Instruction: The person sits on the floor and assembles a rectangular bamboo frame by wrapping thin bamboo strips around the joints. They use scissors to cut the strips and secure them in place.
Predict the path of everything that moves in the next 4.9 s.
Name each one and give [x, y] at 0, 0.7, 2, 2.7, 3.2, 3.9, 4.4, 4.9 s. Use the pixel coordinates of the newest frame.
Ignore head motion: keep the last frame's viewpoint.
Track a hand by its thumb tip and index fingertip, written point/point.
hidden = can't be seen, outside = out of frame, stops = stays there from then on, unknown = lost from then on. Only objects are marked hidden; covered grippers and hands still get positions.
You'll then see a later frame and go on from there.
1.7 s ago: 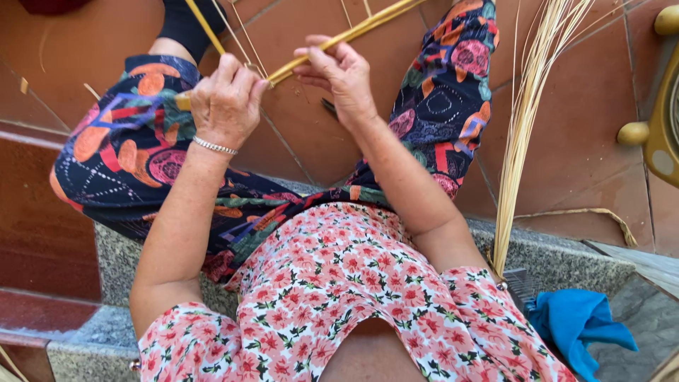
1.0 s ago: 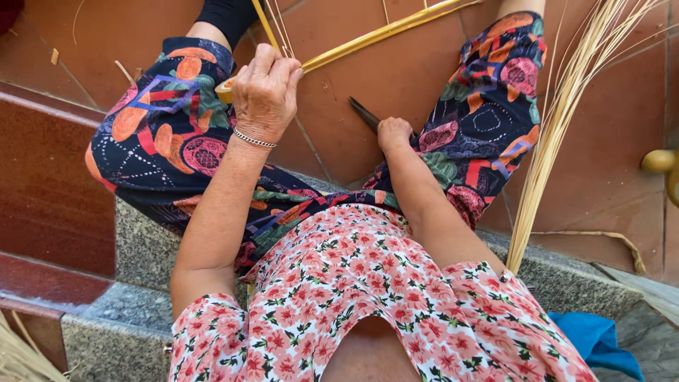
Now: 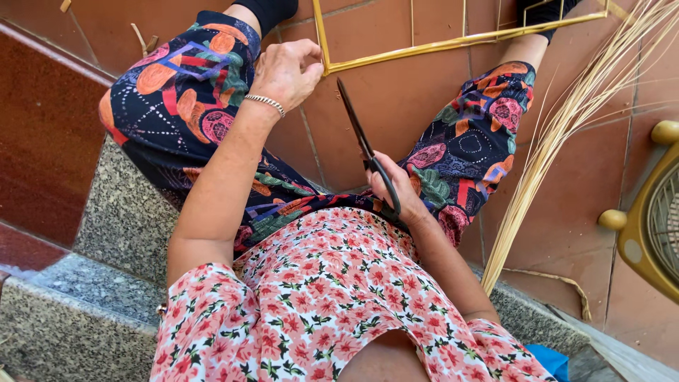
rectangular bamboo frame: [446, 21] [453, 15] [420, 36] [438, 83] [494, 61] [504, 53] [475, 36] [527, 45]
roll of yellow tape: hidden hidden [367, 81] [547, 65] [525, 32] [422, 101] [377, 110] [450, 148]
black scissors: [366, 149] [347, 121] [357, 135] [433, 172] stops
left hand: [318, 65]/[316, 59] [315, 70]/[312, 67] [367, 64]/[365, 61] outside/[537, 24] outside [427, 67]/[425, 67] [373, 88]/[373, 82] [443, 148]/[453, 139]
right hand: [370, 176]/[364, 155] [355, 143]/[344, 123] [327, 133]/[353, 97] [403, 143]/[419, 124] [585, 74]/[586, 62] [592, 67]/[574, 57] [630, 20]/[560, 35] [454, 160]/[472, 146]

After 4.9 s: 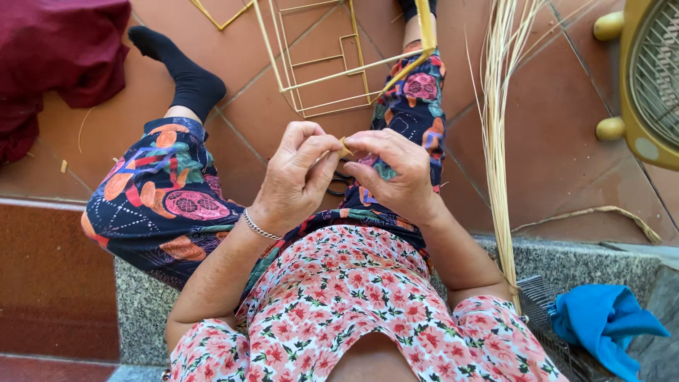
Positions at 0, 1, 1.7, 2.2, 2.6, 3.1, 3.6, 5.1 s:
rectangular bamboo frame: [345, 48] [334, 39] [331, 46] [334, 40] [345, 43] [341, 43] [341, 37] [335, 44]
roll of yellow tape: [342, 152] [320, 134] [303, 118] [233, 116] [243, 107] hidden hidden hidden
left hand: [336, 154]/[338, 143] [334, 137]/[329, 114] [296, 119]/[300, 105] [266, 109]/[240, 112] [278, 97]/[248, 92] [294, 107]/[286, 99] [294, 97]/[290, 92] [297, 97]/[290, 97]
right hand: [353, 159]/[357, 142] [433, 58]/[434, 63] [424, 58]/[443, 38] [429, 51]/[446, 41] [436, 55]/[446, 52] [412, 65]/[419, 54] [409, 57]/[417, 49] [382, 83]/[385, 61]

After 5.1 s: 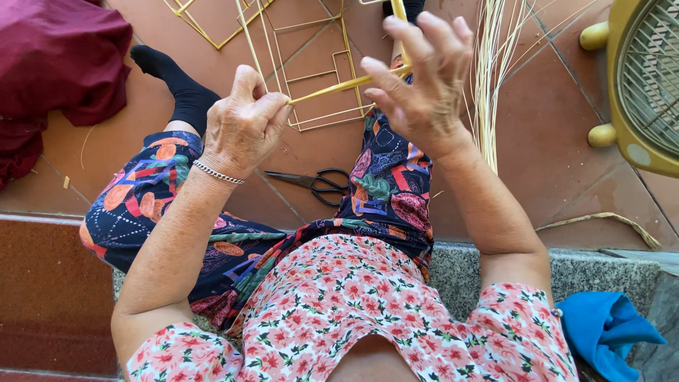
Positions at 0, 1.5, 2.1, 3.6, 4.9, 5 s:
rectangular bamboo frame: [324, 53] [337, 61] [319, 64] [264, 37] [279, 45] [279, 45]
roll of yellow tape: hidden [268, 113] [266, 122] [297, 92] [316, 116] [310, 112]
left hand: [288, 104]/[280, 104] [294, 106]/[285, 103] [297, 114]/[290, 112] [316, 105]/[311, 86] [314, 119]/[315, 117] [310, 116]/[308, 113]
right hand: [369, 90]/[371, 68] [418, 64]/[403, 73] [405, 41]/[406, 31] [323, 89]/[319, 84] [395, 43]/[381, 47] [396, 40]/[381, 45]

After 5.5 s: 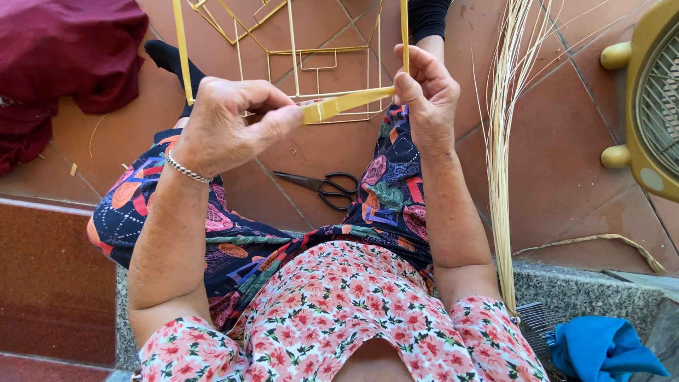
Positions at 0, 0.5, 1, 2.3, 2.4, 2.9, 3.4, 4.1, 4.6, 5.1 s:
rectangular bamboo frame: [295, 53] [292, 55] [295, 61] [309, 52] [311, 48] [324, 45] [329, 41] [327, 42] [326, 46] [329, 50]
roll of yellow tape: [302, 112] [310, 119] [254, 119] hidden hidden hidden hidden hidden [235, 141] [241, 151]
left hand: [298, 116]/[295, 114] [329, 128]/[311, 117] [263, 113]/[256, 117] [227, 105]/[220, 103] [223, 106]/[223, 105] [243, 108]/[233, 108] [251, 134]/[251, 132] [267, 130]/[260, 125] [257, 148]/[231, 108] [225, 143]/[229, 144]
right hand: [401, 76]/[399, 51] [398, 91]/[395, 73] [398, 85]/[402, 84] [400, 74]/[406, 63] [365, 87]/[364, 73] [360, 88]/[375, 84] [378, 94]/[390, 95] [324, 118]/[306, 94] [260, 135]/[267, 126] [264, 122]/[269, 118]

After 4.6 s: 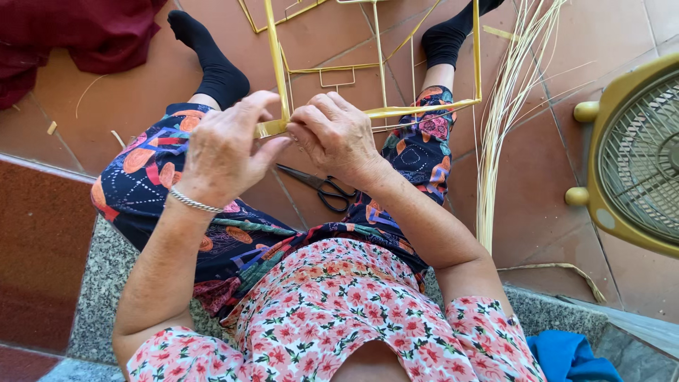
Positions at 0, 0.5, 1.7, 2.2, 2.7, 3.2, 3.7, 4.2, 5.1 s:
rectangular bamboo frame: [377, 58] [377, 62] [315, 61] [316, 78] [318, 79] [328, 80] [337, 77] [328, 85] [337, 81]
roll of yellow tape: [265, 129] [262, 142] [357, 95] [366, 119] [298, 131] [198, 145] [206, 128] [164, 143] [181, 151]
left hand: [284, 141]/[271, 97] [248, 130]/[250, 132] [328, 91]/[350, 88] [369, 122]/[371, 124] [290, 124]/[289, 135] [209, 131]/[198, 133] [229, 126]/[202, 123] [233, 131]/[225, 128] [252, 139]/[240, 139]
right hand: [290, 129]/[300, 122] [296, 117]/[300, 114] [445, 63]/[447, 71] [433, 96]/[432, 102] [431, 94]/[436, 88] [443, 91]/[445, 91] [449, 90]/[452, 89] [356, 120]/[354, 108] [440, 103]/[451, 98]

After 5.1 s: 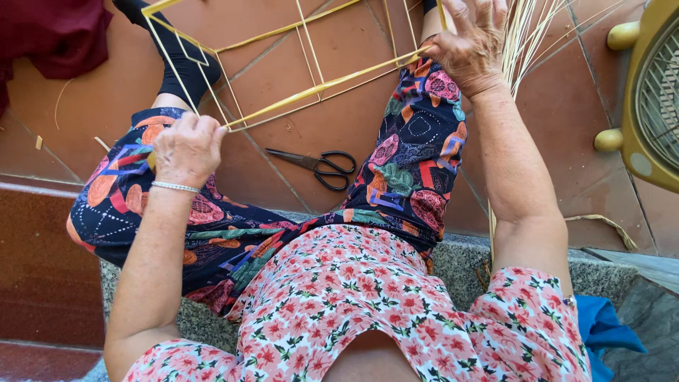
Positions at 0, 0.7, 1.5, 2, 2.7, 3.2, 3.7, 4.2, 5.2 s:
rectangular bamboo frame: [308, 48] [309, 52] [322, 33] [322, 34] [323, 11] [210, 16] [262, 27] [270, 31] [275, 34]
roll of yellow tape: [154, 159] [204, 165] [255, 170] [240, 173] [262, 166] [219, 101] [322, 99] [235, 120] [150, 132]
left hand: [227, 131]/[215, 133] [241, 137]/[229, 142] [257, 139]/[254, 137] [239, 161]/[244, 166] [260, 144]/[264, 160] [151, 116]/[201, 123] [285, 97]/[310, 94] [214, 105]/[222, 119] [171, 106]/[142, 102]
right hand: [434, 53]/[446, 44] [333, 86]/[335, 84] [263, 134]/[263, 131] [251, 147]/[264, 144] [256, 134]/[257, 130] [304, 22]/[298, 17] [397, 54]/[396, 50] [392, 60]/[392, 45] [399, 47]/[409, 28]

